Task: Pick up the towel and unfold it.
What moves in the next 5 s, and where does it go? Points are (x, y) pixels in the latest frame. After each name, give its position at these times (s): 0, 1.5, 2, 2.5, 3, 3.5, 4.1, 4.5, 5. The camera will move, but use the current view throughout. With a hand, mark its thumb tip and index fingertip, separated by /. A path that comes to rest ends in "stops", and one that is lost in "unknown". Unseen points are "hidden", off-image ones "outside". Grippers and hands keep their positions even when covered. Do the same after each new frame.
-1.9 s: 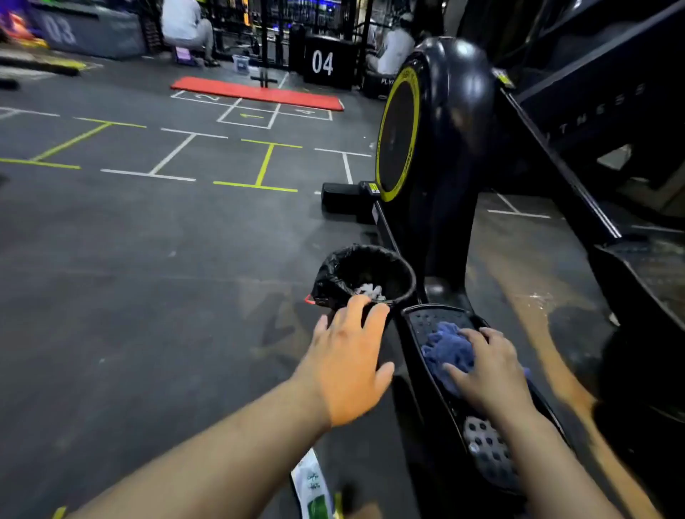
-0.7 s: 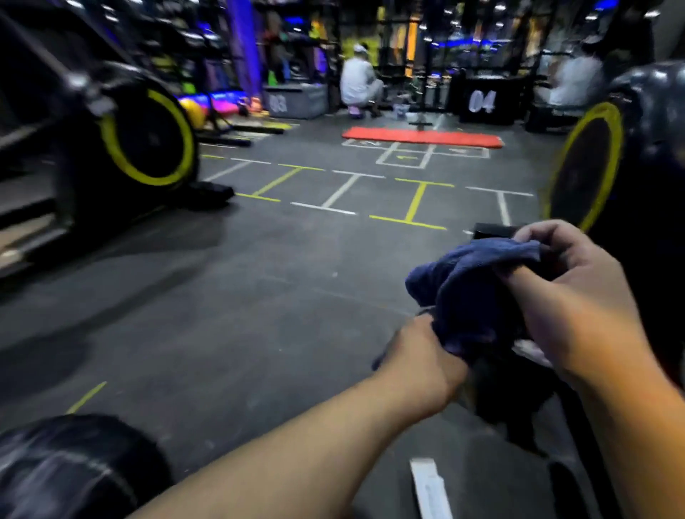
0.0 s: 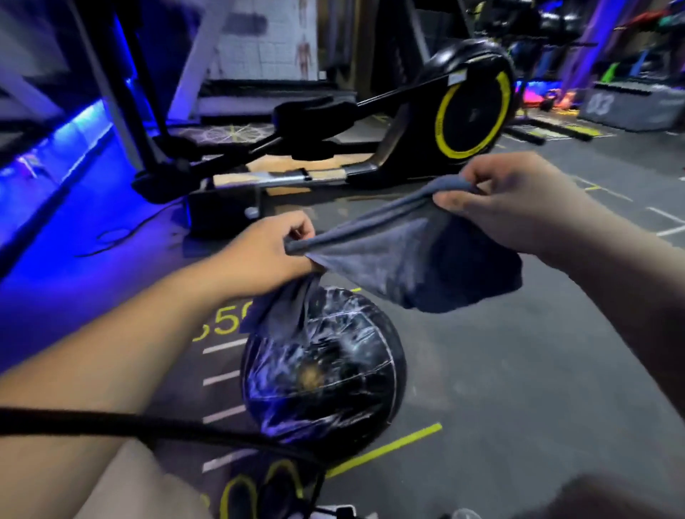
blue towel: (401, 257) hidden hidden hidden (310, 346) (303, 310) (325, 268) (355, 316) (316, 358)

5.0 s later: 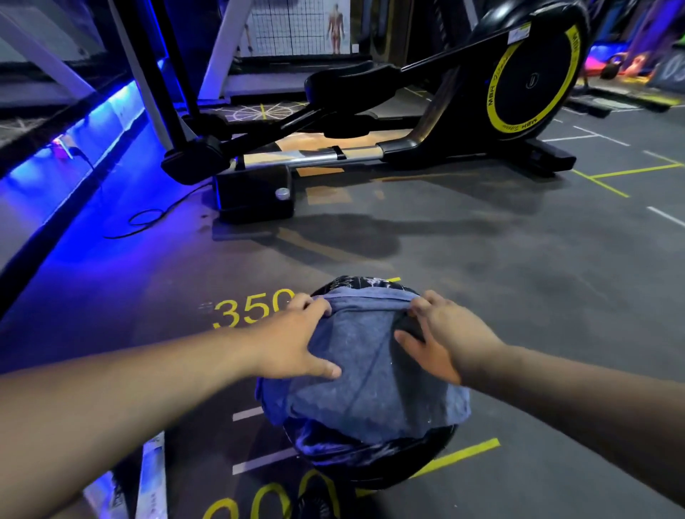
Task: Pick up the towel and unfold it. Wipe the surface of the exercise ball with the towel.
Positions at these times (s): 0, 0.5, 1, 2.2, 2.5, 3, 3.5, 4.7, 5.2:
blue towel: (366, 366) (368, 320) (373, 301) (478, 205) (385, 324) (388, 328) (354, 348) (431, 328) (341, 340)
black exercise ball: (366, 385) (366, 385) (366, 385) (361, 374) (363, 376) (366, 380) (364, 371) (366, 388) (351, 405)
left hand: (339, 376)/(330, 311) (342, 324)/(354, 306) (377, 249)/(385, 243) (327, 302)/(341, 276) (335, 317)/(345, 283) (336, 298)/(338, 301) (327, 294)/(339, 298) (335, 322)/(334, 329) (313, 338)/(308, 337)
right hand: (396, 331)/(412, 315) (382, 323)/(390, 288) (392, 256)/(372, 261) (469, 206)/(444, 204) (397, 377)/(367, 318) (373, 312)/(380, 283) (310, 396)/(306, 354) (435, 303)/(442, 316) (336, 312)/(339, 299)

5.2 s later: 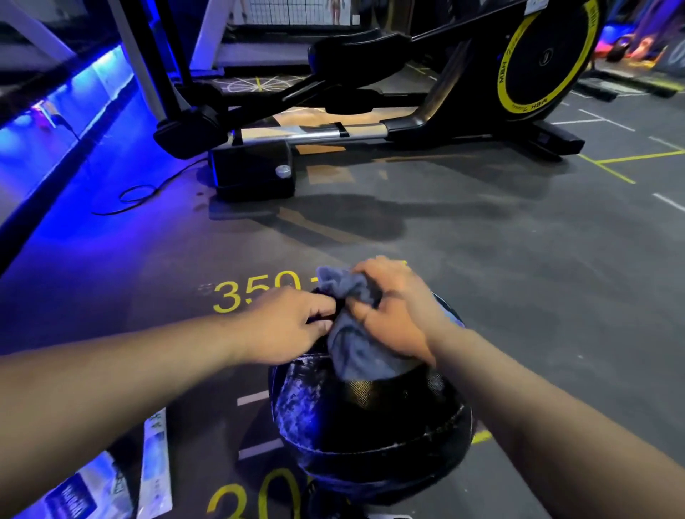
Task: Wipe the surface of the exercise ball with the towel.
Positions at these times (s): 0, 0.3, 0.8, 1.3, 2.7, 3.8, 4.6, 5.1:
blue towel: (362, 326) (405, 296) (440, 336) (423, 330) (414, 339) (475, 348) (450, 327) (477, 318)
black exercise ball: (370, 394) (378, 396) (378, 385) (386, 370) (390, 381) (395, 377) (393, 381) (409, 376)
left hand: (332, 324)/(326, 322) (340, 347)/(346, 341) (357, 286)/(342, 284) (382, 324)/(387, 273) (357, 381)/(365, 292) (381, 365)/(379, 280) (370, 293)/(361, 285) (400, 278)/(388, 277)
right hand: (356, 296)/(359, 282) (401, 272)/(409, 276) (446, 304)/(461, 311) (422, 337)/(420, 306) (404, 340)/(389, 312) (476, 316)/(472, 322) (446, 316)/(433, 289) (480, 285)/(471, 275)

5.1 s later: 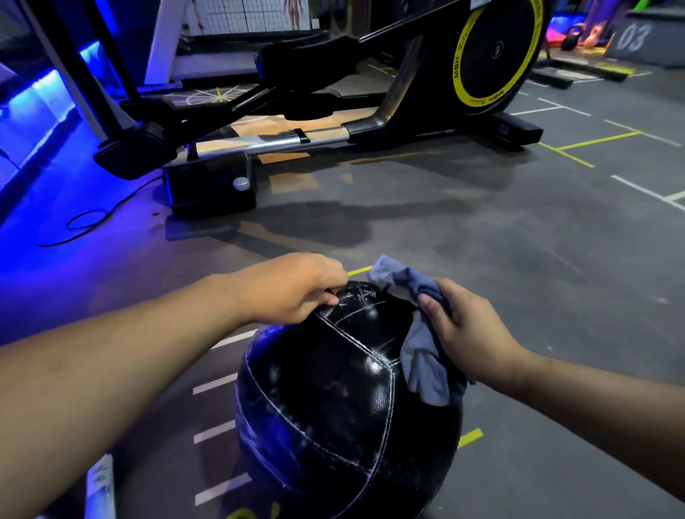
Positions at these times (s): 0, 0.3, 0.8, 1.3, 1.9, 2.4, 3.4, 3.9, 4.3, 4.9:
blue towel: (423, 332) (445, 315) (450, 312) (437, 327) (418, 346) (434, 296) (326, 301) (344, 293) (332, 332) (324, 341)
black exercise ball: (349, 407) (360, 410) (345, 394) (332, 389) (323, 392) (339, 375) (310, 362) (316, 362) (313, 361) (320, 360)
left hand: (337, 297)/(322, 298) (357, 304)/(339, 300) (342, 291)/(320, 292) (320, 280)/(302, 281) (319, 289)/(287, 307) (335, 269)/(316, 302) (275, 302)/(295, 269) (292, 273)/(311, 263) (276, 257)/(304, 264) (279, 251)/(306, 264)
right hand: (422, 296)/(414, 285) (454, 274)/(444, 270) (458, 271)/(446, 265) (433, 295)/(430, 299) (410, 308)/(409, 312) (429, 265)/(422, 261) (316, 354)/(302, 322) (338, 314)/(330, 268) (328, 414)/(289, 378) (317, 418)/(276, 369)

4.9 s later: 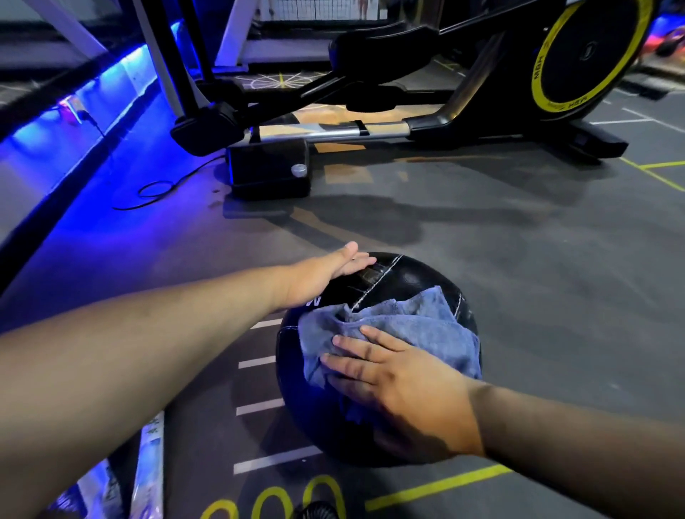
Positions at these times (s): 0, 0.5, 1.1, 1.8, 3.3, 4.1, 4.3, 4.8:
blue towel: (391, 342) (394, 355) (411, 354) (413, 350) (433, 280) (407, 271) (467, 290) (386, 287)
black exercise ball: (379, 360) (378, 362) (378, 355) (381, 357) (382, 357) (381, 361) (385, 363) (361, 364)
left hand: (352, 244)/(373, 260) (349, 243)/(373, 264) (355, 276)/(363, 254) (355, 282)/(368, 255) (353, 284)/(366, 255) (345, 294)/(360, 262) (354, 308)/(367, 269) (325, 294)/(317, 273)
right hand: (378, 419)/(338, 362) (389, 448)/(337, 398) (405, 414)/(373, 370) (390, 386)/(364, 361) (415, 289)/(422, 278) (412, 302)/(402, 273) (447, 268)/(446, 264) (387, 325)/(375, 294)

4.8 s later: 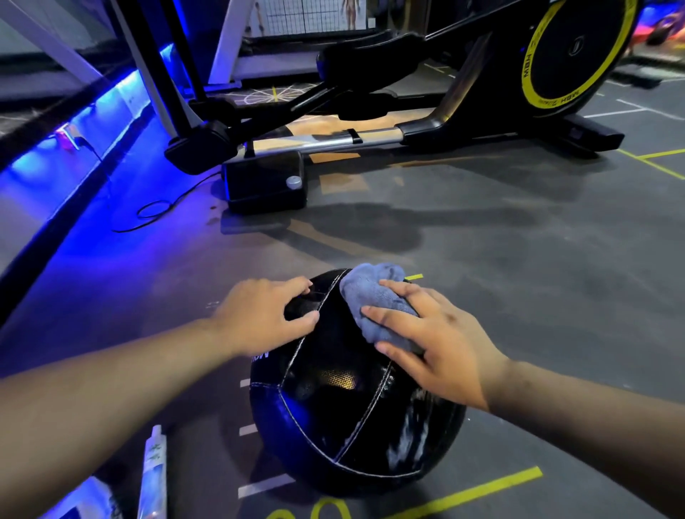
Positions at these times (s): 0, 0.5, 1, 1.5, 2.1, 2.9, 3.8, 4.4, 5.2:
blue towel: (379, 302) (399, 278) (374, 259) (367, 287) (392, 291) (389, 299) (397, 279) (427, 322) (375, 320)
black exercise ball: (359, 382) (348, 373) (315, 364) (325, 375) (336, 372) (332, 365) (344, 376) (340, 388) (336, 395)
left hand: (318, 313)/(310, 290) (317, 327)/(323, 296) (273, 302)/(269, 284) (306, 318)/(315, 278) (318, 324)/(323, 282) (305, 314)/(310, 275) (322, 350)/(328, 293) (286, 343)/(292, 280) (332, 409)/(319, 301)
right hand: (381, 341)/(368, 309) (391, 253)/(384, 255) (353, 241)/(378, 211) (366, 302)/(369, 261) (390, 294)/(382, 267) (385, 303)/(384, 273) (378, 276)/(374, 258) (405, 306)/(415, 306) (369, 335)/(359, 310)

